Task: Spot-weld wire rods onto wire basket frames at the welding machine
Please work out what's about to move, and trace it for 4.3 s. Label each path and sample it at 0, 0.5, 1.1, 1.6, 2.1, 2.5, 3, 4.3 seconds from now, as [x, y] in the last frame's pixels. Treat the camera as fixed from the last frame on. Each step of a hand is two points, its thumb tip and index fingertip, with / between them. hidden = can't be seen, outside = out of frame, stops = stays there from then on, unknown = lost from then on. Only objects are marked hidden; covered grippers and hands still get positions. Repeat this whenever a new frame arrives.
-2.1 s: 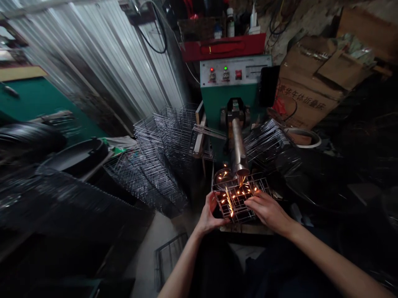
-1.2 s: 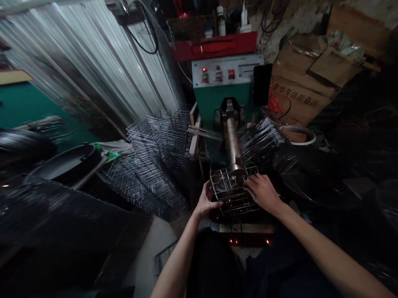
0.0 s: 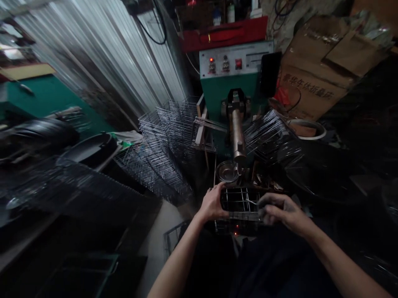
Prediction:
small wire basket: [243, 209] [248, 193] [246, 188] [242, 183] [240, 176] [239, 175] [240, 213] [243, 186]
left hand: [229, 216]/[226, 184] [239, 208]/[231, 178] [240, 197]/[231, 172] [239, 185]/[228, 162] [232, 185]/[218, 153] [225, 196]/[215, 173] [231, 223]/[224, 182] [238, 193]/[228, 158]
right hand: [264, 207]/[260, 206] [251, 206]/[241, 201] [251, 194]/[242, 191] [245, 181]/[247, 181] [261, 177]/[257, 177] [281, 191]/[287, 183] [254, 222]/[247, 223] [248, 188]/[244, 185]

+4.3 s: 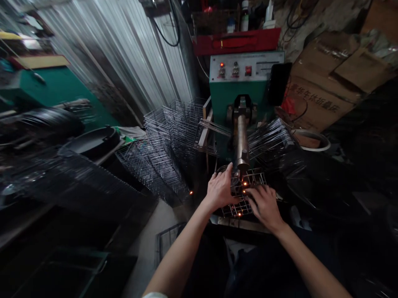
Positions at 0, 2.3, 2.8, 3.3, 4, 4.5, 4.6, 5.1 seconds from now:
small wire basket: [244, 194] [240, 183] [237, 183] [243, 222] [251, 205] [247, 199] [247, 198] [242, 190]
left hand: [239, 201]/[231, 163] [231, 189]/[220, 152] [224, 202]/[215, 179] [233, 233]/[229, 194] [241, 216]/[236, 185] [239, 208]/[236, 179] [239, 207]/[236, 178] [240, 195]/[233, 169]

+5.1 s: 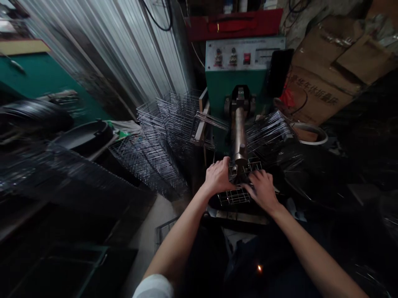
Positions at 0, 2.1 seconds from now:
small wire basket: [240, 183] [250, 175]
left hand: [238, 188]/[231, 162] [231, 171]/[232, 177]
right hand: [246, 183]/[247, 182] [262, 153]/[266, 157]

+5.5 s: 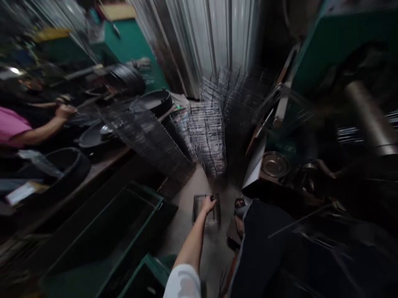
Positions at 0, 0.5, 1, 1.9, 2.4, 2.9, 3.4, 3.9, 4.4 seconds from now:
small wire basket: [206, 210] [217, 216] stops
wire basket frame: hidden [317, 247] [317, 247] [317, 247] [317, 247] [317, 247] [329, 276] [323, 283] [336, 296]
thin wire rod: hidden hidden hidden [305, 108] [291, 122] [238, 192] [295, 222] [283, 235] [271, 247]
left hand: [219, 193]/[216, 191] [291, 103]/[286, 92] [294, 106]/[301, 86] [298, 106]/[291, 111] [282, 122]/[280, 123] [254, 203]/[251, 194] [318, 271]/[300, 240] [308, 270]/[299, 239] outside/[300, 248]

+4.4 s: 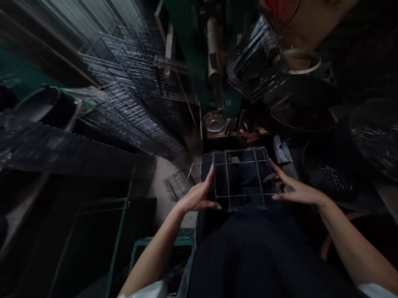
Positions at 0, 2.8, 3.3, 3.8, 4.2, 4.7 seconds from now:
wire basket frame: [243, 180] [253, 170] [253, 170] [243, 182] stops
rectangular wire loop: hidden hidden [260, 164] [244, 182] stops
right hand: [275, 193]/[271, 160] [302, 122]/[303, 124] [326, 180]/[318, 190] [271, 173]/[265, 166] [267, 176]/[263, 167] [267, 173]/[262, 167]

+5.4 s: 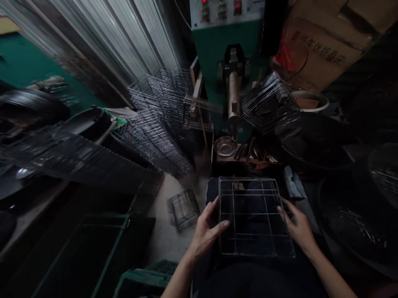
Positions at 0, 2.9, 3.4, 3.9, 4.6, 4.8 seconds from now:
wire basket frame: [252, 217] hidden hidden [252, 187] [229, 162] [225, 168]
bunch of short wire rods: hidden outside outside outside [273, 161] [276, 161]
right hand: [280, 208]/[277, 197] [389, 197]/[390, 197] outside/[397, 199] outside [277, 162]/[268, 165] [268, 160]/[261, 163]

